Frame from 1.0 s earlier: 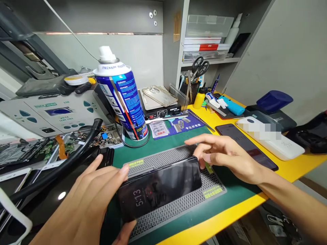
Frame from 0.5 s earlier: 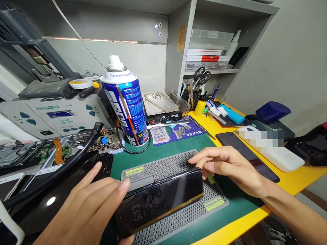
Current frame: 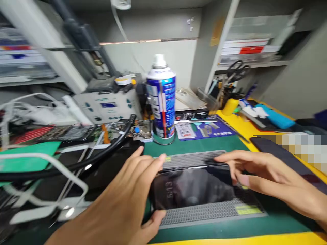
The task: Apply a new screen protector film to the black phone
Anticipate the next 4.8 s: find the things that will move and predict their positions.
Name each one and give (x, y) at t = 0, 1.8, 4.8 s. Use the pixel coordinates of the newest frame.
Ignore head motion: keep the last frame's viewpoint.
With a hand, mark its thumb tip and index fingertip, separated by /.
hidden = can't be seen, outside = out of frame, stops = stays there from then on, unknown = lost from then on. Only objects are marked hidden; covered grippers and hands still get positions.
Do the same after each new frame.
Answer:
black smartphone: (193, 186) (196, 186) (188, 181)
left hand: (150, 202)/(161, 162) (158, 222)/(154, 167) (150, 193)/(150, 149)
right hand: (234, 173)/(216, 160) (237, 162)/(218, 148) (243, 175)/(220, 157)

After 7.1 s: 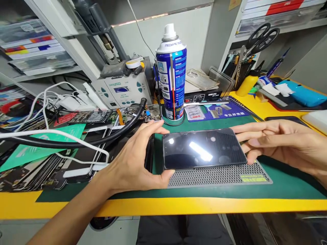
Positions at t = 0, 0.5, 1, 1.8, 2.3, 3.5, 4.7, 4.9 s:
left hand: (167, 168)/(164, 121) (167, 169)/(163, 122) (168, 163)/(172, 129) (167, 162)/(173, 143) (168, 164)/(170, 138) (166, 169)/(169, 143) (167, 172)/(163, 125) (168, 173)/(163, 124)
right hand: (247, 142)/(230, 132) (249, 141)/(235, 133) (250, 140)/(238, 137) (252, 138)/(234, 132) (253, 141)/(234, 134) unknown

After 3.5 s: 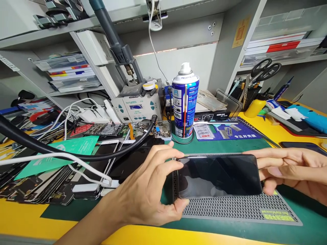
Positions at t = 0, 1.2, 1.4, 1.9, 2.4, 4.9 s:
black smartphone: (219, 176) (219, 175) (220, 176) (215, 175) (212, 175) (210, 172)
left hand: (178, 193)/(183, 166) (178, 197)/(177, 147) (179, 198)/(177, 146) (175, 192)/(175, 145) (178, 182)/(183, 157) (174, 178)/(191, 180)

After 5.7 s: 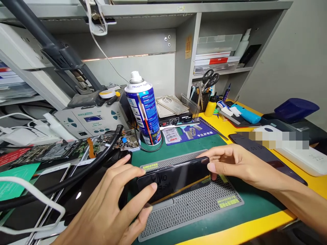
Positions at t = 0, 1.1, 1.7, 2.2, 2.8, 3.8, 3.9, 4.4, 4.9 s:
left hand: (139, 197)/(152, 187) (140, 201)/(146, 171) (140, 201)/(151, 187) (139, 204)/(143, 171) (139, 204)/(143, 169) (144, 191)/(144, 160) (143, 191)/(143, 159) (143, 192)/(143, 163) (144, 195)/(142, 161)
right hand: (206, 167)/(200, 168) (205, 165)/(195, 159) (208, 165)/(196, 158) (212, 167)/(200, 160) (213, 167)/(199, 158) (217, 150)/(218, 158) (233, 137)/(236, 144) (231, 119)/(233, 112) (228, 120)/(230, 113)

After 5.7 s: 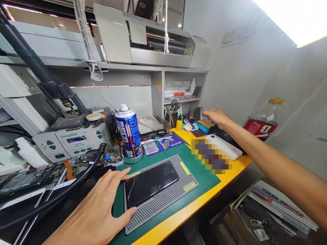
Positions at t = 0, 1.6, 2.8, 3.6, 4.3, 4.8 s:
gray felt-edged squeegee: (198, 114) (109, 196) hidden (135, 191) stops
left hand: (131, 203)/(129, 172) (111, 190)/(121, 190) unknown
right hand: (201, 114)/(203, 114) (181, 162)/(174, 158) (178, 161)/(175, 165) (176, 161)/(169, 164) stops

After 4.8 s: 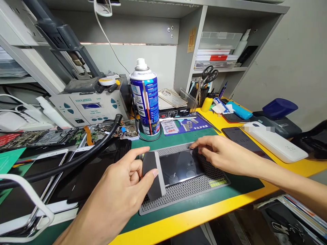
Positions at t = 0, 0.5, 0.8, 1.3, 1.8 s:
gray felt-edged squeegee: (153, 175) (156, 175) (159, 172) (162, 170) (165, 168)
left hand: (161, 167)/(149, 153) (161, 164)/(154, 154) (163, 163)/(158, 153) (162, 162)/(160, 153) (165, 161)/(161, 151)
right hand: (202, 150)/(191, 151) (197, 148)/(192, 151) (196, 148)/(192, 151) (195, 147)/(191, 146) (188, 146)/(190, 150)

